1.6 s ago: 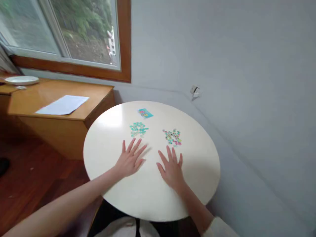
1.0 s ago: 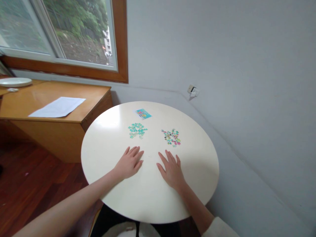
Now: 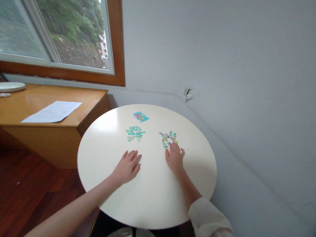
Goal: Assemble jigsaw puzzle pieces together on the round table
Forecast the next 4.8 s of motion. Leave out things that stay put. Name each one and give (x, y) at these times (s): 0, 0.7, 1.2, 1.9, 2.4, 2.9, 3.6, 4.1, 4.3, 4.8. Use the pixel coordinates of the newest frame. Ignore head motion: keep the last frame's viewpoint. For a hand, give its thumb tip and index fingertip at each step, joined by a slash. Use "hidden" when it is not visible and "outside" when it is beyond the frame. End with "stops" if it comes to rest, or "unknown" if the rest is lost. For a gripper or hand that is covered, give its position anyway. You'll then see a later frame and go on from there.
teal and pink puzzle piece: (160, 133) (160, 133) (160, 133) (160, 133) (160, 133) (160, 133) (161, 134) (160, 134) (159, 133) (152, 138)
left hand: (138, 164)/(142, 157) (138, 164)/(141, 157) (138, 165)/(142, 157) (138, 166)/(142, 157) (137, 165)/(141, 157) (137, 164)/(141, 157) (137, 164)/(141, 158) (137, 164)/(142, 158) (137, 164)/(142, 157) (143, 149)/(146, 149)
right hand: (168, 149)/(169, 143) (166, 150)/(166, 145) (167, 150)/(166, 145) (165, 151)/(162, 146) (165, 152)/(163, 145) (170, 146)/(165, 144) (161, 134)/(161, 134) (161, 134)/(162, 134) (160, 134)/(160, 134) (152, 138)/(153, 138)

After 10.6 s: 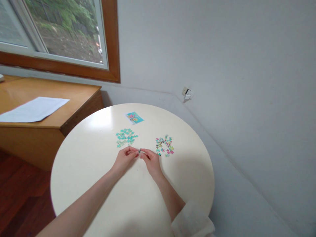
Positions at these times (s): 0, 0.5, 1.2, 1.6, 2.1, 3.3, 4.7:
teal patterned puzzle piece: (166, 136) (166, 136) (166, 136) (167, 136) (167, 136) (157, 145) (142, 156)
right hand: (141, 154)/(139, 150) (140, 154)/(139, 151) (140, 155)/(138, 151) (165, 137)/(163, 135) (166, 136)/(167, 135) (159, 143)/(160, 144) (144, 156)/(148, 157)

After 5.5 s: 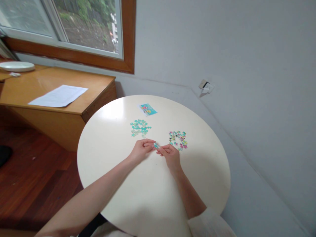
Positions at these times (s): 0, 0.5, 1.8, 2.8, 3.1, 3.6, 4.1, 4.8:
teal and pink puzzle piece: (155, 145) (155, 145) (154, 145) (154, 145) (154, 145) (155, 146) (154, 147) (153, 153)
teal patterned puzzle piece: (157, 147) (158, 147) (157, 147) (157, 147) (156, 148) (158, 148) (153, 151) (152, 157)
left hand: (157, 146)/(155, 143) (157, 146)/(155, 143) (157, 146)/(155, 144) (157, 147)/(155, 144) (157, 147)/(155, 144) (157, 147)/(156, 144) (153, 145)/(157, 145) (151, 150)/(156, 153)

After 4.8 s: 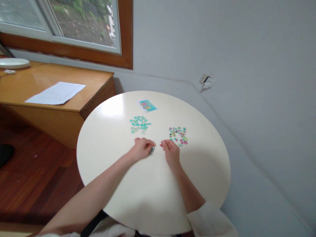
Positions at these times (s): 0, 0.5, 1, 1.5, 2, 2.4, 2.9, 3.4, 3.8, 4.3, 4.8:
left hand: (151, 146)/(156, 149) (150, 147)/(154, 149) (148, 142)/(149, 144) (147, 143)/(146, 146) (148, 145)/(147, 147) (151, 143)/(148, 148) (149, 140)/(147, 146) (147, 144)/(148, 146) (148, 144)/(147, 145) (146, 144)/(148, 147) (149, 161)/(154, 153)
right hand: (162, 141)/(161, 144) (163, 141)/(161, 144) (165, 141)/(165, 141) (165, 145)/(167, 147) (166, 145)/(168, 147) (168, 144)/(170, 147) (186, 146)/(184, 144) (183, 147)/(179, 143) (180, 146)/(179, 144) (179, 147)/(179, 147) (178, 148)/(179, 149)

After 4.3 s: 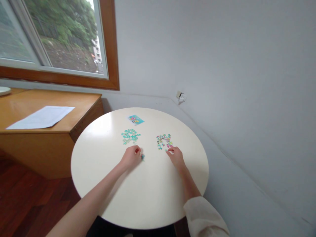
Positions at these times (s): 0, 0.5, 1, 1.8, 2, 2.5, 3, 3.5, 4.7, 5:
left hand: (138, 153)/(140, 155) (142, 166)/(146, 159) (142, 168)/(144, 158) (141, 169)/(144, 160) (141, 169)/(144, 160) (141, 169)/(144, 160) (141, 169)/(144, 160) (141, 168)/(144, 157) (139, 168)/(143, 160) (139, 168)/(144, 160)
right hand: (167, 151)/(168, 152) (166, 152)/(168, 153) (168, 153)/(166, 149) (169, 151)/(169, 151) (169, 151)/(168, 151) (169, 152)/(167, 152) (168, 153)/(166, 154) (168, 153)/(166, 154) (171, 154)/(166, 153) (172, 155)/(167, 154)

